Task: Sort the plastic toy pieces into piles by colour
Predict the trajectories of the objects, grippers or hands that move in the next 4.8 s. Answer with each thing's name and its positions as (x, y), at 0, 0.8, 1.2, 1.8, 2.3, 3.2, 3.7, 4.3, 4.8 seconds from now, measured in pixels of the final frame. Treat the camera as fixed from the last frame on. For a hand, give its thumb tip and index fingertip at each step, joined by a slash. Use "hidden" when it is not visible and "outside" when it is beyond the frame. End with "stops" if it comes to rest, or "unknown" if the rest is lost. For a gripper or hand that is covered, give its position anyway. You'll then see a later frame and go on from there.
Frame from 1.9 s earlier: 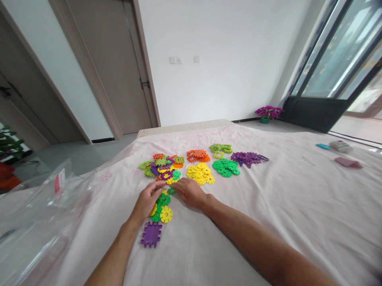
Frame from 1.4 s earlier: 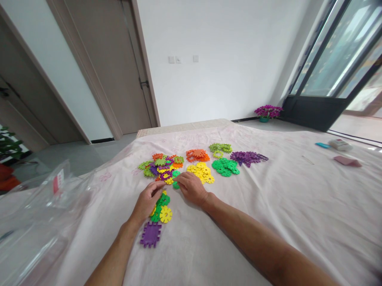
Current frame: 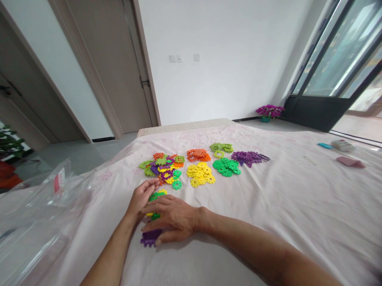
purple square toy piece: (151, 236) (169, 190) (168, 187) (211, 155) hidden hidden hidden hidden hidden
green snowflake disc: (177, 185) (177, 185) (177, 185) (177, 185) (177, 185) (198, 170) (207, 163) hidden hidden
left hand: (156, 185)/(158, 181) (157, 187)/(160, 182) (159, 189)/(164, 184) stops
right hand: (156, 249)/(146, 234) (171, 194)/(169, 189) (171, 189)/(170, 189) (217, 153)/(214, 151) (240, 155)/(239, 150) (181, 183)/(181, 184) (209, 159)/(207, 159) (195, 170)/(190, 170) (177, 192)/(169, 187)

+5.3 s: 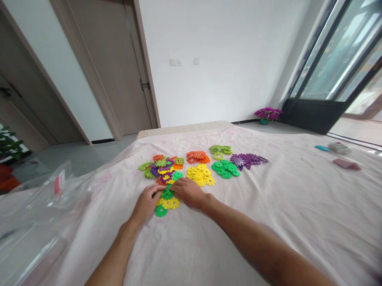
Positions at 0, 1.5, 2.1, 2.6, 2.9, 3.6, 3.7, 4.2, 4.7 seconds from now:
right hand: (173, 195)/(171, 192) (184, 180)/(180, 178) (183, 184)/(179, 184) (181, 185)/(181, 186) (182, 184)/(180, 183) (182, 183)/(182, 183) (181, 184)/(179, 183) (179, 190)/(174, 188) (179, 190)/(174, 189)

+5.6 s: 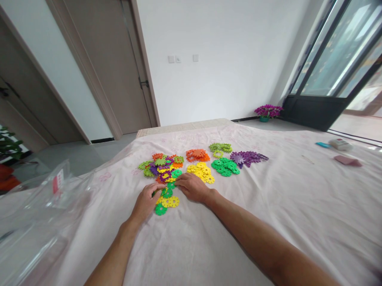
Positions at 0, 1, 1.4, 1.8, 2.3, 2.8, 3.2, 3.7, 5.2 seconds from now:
green snowflake disc: (171, 185) (170, 185) (174, 184) (177, 183) (182, 182) hidden hidden hidden hidden
green snowflake disc: (167, 193) (167, 193) (167, 193) (167, 193) (167, 193) (167, 193) (167, 193) (164, 197) (209, 160)
right hand: (179, 187)/(175, 187) (175, 195)/(170, 189) (173, 199)/(167, 190) (172, 198)/(167, 192) (183, 180)/(175, 177) (224, 155)/(221, 151) (184, 181)/(177, 181) (169, 203)/(166, 200) (209, 158)/(207, 156)

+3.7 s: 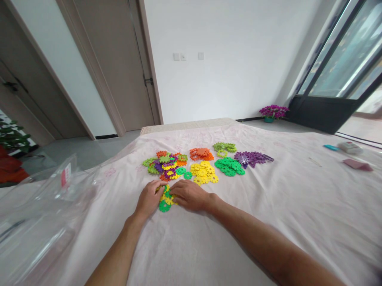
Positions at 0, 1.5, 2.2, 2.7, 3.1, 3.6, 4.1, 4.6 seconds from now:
green snowflake disc: (169, 194) (214, 159) hidden hidden hidden hidden hidden hidden
yellow snowflake disc: (175, 201) (175, 201) (175, 201) (182, 201) (181, 199) (182, 198) (182, 198) (182, 194)
right hand: (174, 201)/(170, 197) (214, 158)/(212, 155) (184, 191)/(182, 192) (183, 195)/(180, 195) (182, 193)/(179, 194) (182, 191)/(179, 193) (181, 190)/(179, 193) (180, 203)/(179, 192)

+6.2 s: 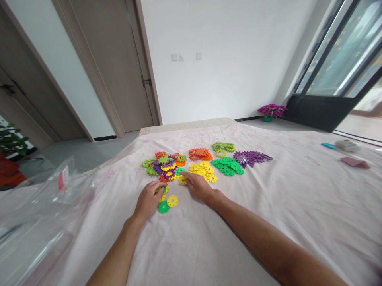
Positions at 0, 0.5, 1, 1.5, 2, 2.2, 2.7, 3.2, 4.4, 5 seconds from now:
yellow snowflake disc: (182, 181) (182, 181) (181, 181) (190, 169) (203, 159) (207, 159) hidden hidden hidden hidden
yellow snowflake disc: (173, 201) (173, 201) (173, 201) (173, 201) (173, 201) (173, 201) (173, 201) (173, 201) (172, 201) (177, 186)
right hand: (187, 181)/(179, 173) (187, 183)/(178, 176) (186, 183)/(177, 177) (192, 171)/(188, 164) (206, 159)/(204, 154) (211, 158)/(207, 154) (184, 182)/(182, 174) (185, 177)/(183, 177) (174, 203)/(170, 194) (178, 188)/(174, 183)

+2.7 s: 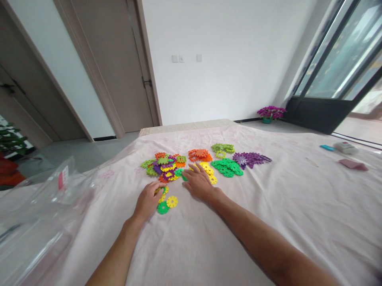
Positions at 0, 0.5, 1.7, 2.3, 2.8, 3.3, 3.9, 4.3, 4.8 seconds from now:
green snowflake disc: (163, 207) (163, 207) (163, 207) (163, 207) (163, 207) (164, 206) (159, 185) (170, 188) (170, 192)
yellow snowflake disc: (172, 202) (172, 202) (171, 202) (177, 187) (193, 169) hidden hidden hidden hidden
bunch of yellow and green discs: (164, 193) (164, 193) (164, 193) (164, 193) (164, 193) (163, 191) (155, 187) (162, 190) (162, 192)
left hand: (162, 189)/(166, 187) (162, 189)/(166, 187) (162, 189)/(166, 187) (162, 189)/(166, 188) (164, 190)/(166, 185) (167, 218)/(172, 190) (159, 189)/(157, 180) (161, 188)/(163, 182) (158, 187)/(160, 177)
right hand: (184, 183)/(182, 175) (185, 178)/(182, 178) (173, 204)/(169, 195) (178, 189)/(173, 184) (195, 171)/(191, 163) (186, 181)/(181, 181) (178, 190)/(172, 183) (175, 192)/(170, 181) (173, 200)/(170, 190)

